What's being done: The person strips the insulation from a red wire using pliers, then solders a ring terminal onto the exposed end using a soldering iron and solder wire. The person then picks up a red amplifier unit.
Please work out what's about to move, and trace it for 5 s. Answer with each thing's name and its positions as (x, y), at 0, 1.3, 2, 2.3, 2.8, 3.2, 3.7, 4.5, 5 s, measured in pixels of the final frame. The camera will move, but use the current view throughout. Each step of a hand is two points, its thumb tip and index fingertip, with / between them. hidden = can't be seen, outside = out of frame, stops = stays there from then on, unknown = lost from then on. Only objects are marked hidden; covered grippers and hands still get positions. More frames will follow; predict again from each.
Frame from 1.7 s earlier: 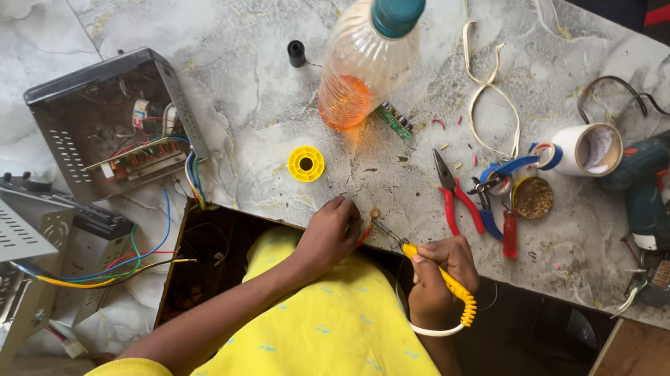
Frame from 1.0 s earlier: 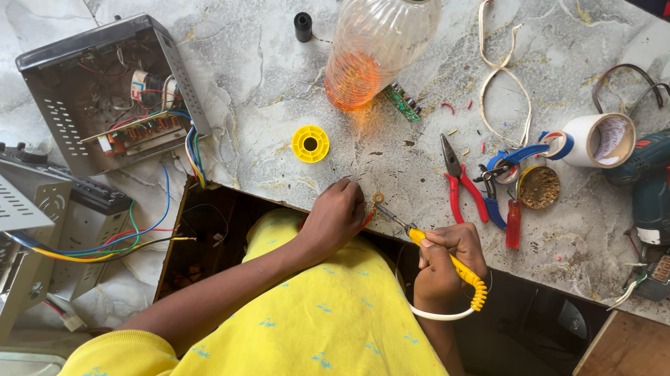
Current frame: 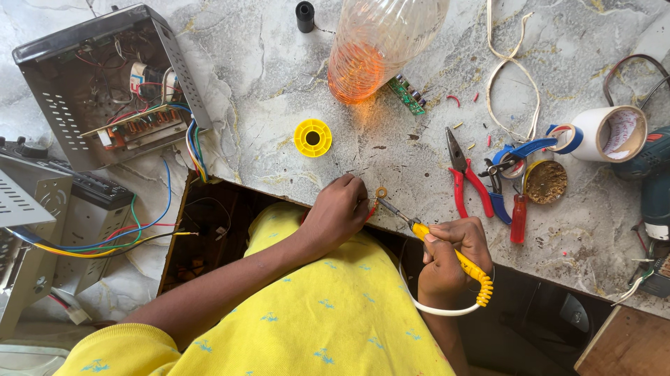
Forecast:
yellow soldering iron: (428, 235) (429, 235) (432, 237) (431, 243) (431, 246) (432, 249) (431, 249) (422, 256) (408, 261)
left hand: (365, 203)/(360, 198) (365, 233)/(351, 217) (352, 227)/(353, 223) (349, 222)/(353, 216) stops
right hand: (434, 235)/(436, 237) (435, 234)/(438, 234) (439, 236)/(442, 239) (444, 248)/(444, 245) (443, 249)/(442, 249) (443, 253)/(443, 252) (441, 254)/(443, 253) (427, 261)/(429, 259) (405, 273)/(409, 266)

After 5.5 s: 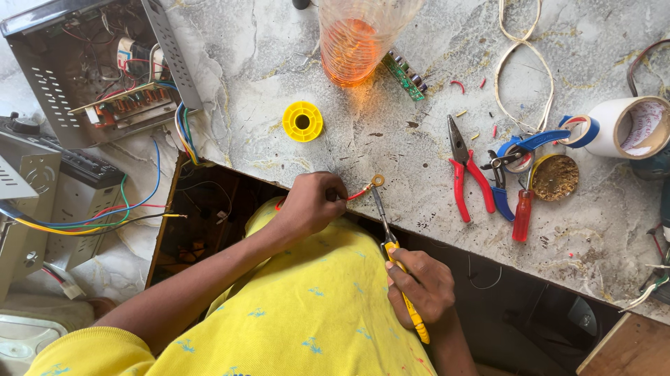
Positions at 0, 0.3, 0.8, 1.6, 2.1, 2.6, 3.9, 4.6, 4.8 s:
yellow soldering iron: (396, 258) (397, 253) (430, 232) (436, 242) (432, 244) (428, 246) (428, 245) (427, 244) (421, 246)
right hand: (392, 274)/(392, 264) (400, 282)/(392, 267) (431, 249)/(426, 243) (441, 259)/(440, 251) (436, 261)/(434, 252) (433, 263)/(430, 256) (432, 263)/(431, 256) (430, 263)/(428, 255) (421, 262)/(420, 254)

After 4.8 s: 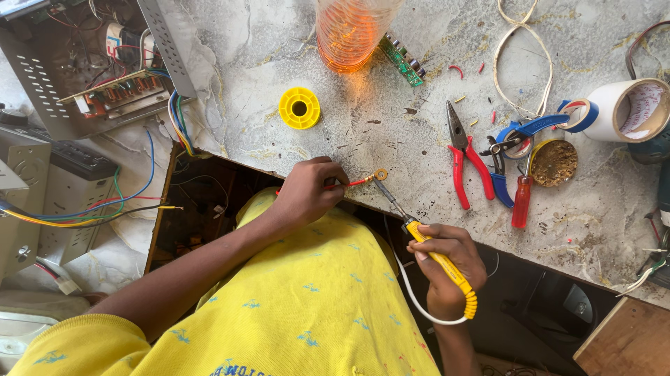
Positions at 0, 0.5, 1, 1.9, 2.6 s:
yellow soldering iron: (420, 235) (403, 240) (423, 226) (439, 203) (440, 222)
right hand: (420, 251)/(419, 243) (396, 249)/(399, 242) (423, 238)/(423, 228) (445, 220)/(442, 210) (446, 235)/(442, 225)

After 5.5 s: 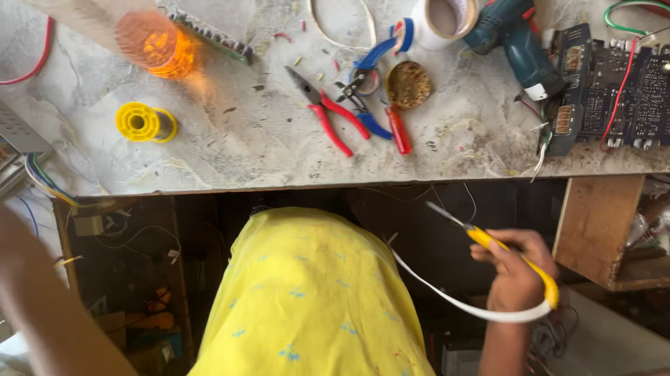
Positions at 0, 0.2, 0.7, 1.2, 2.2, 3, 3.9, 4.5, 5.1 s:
yellow soldering iron: (486, 239) (467, 204) (437, 187) (437, 187) hidden hidden hidden hidden hidden
left hand: (17, 165)/(16, 165) (51, 183)/(47, 180) (295, 230)/(288, 228) (309, 224)/(301, 220) outside outside outside outside outside
right hand: (500, 244)/(497, 235) (470, 194)/(472, 190) (471, 194)/(452, 188) (477, 176)/(469, 182) outside outside outside outside outside

